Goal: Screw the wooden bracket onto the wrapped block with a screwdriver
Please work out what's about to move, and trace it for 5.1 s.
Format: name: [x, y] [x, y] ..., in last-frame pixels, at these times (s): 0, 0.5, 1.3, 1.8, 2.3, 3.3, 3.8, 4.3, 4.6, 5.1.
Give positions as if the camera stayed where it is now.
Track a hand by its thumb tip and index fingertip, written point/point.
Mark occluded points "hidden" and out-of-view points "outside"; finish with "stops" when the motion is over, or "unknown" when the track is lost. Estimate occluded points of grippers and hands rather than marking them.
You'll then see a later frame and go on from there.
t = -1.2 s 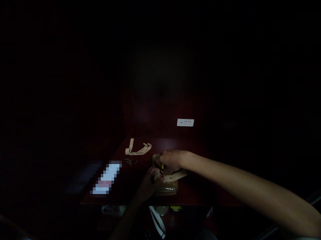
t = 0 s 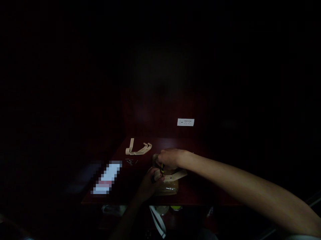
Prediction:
right hand: [167, 167]/[163, 168] [167, 172]/[165, 168] [167, 172]/[165, 168] [165, 173]/[164, 167] [166, 170]/[163, 168] [168, 174]/[164, 169] [165, 173]/[164, 166] [167, 173]/[164, 169] [166, 172]/[163, 168] [167, 175]/[164, 169]

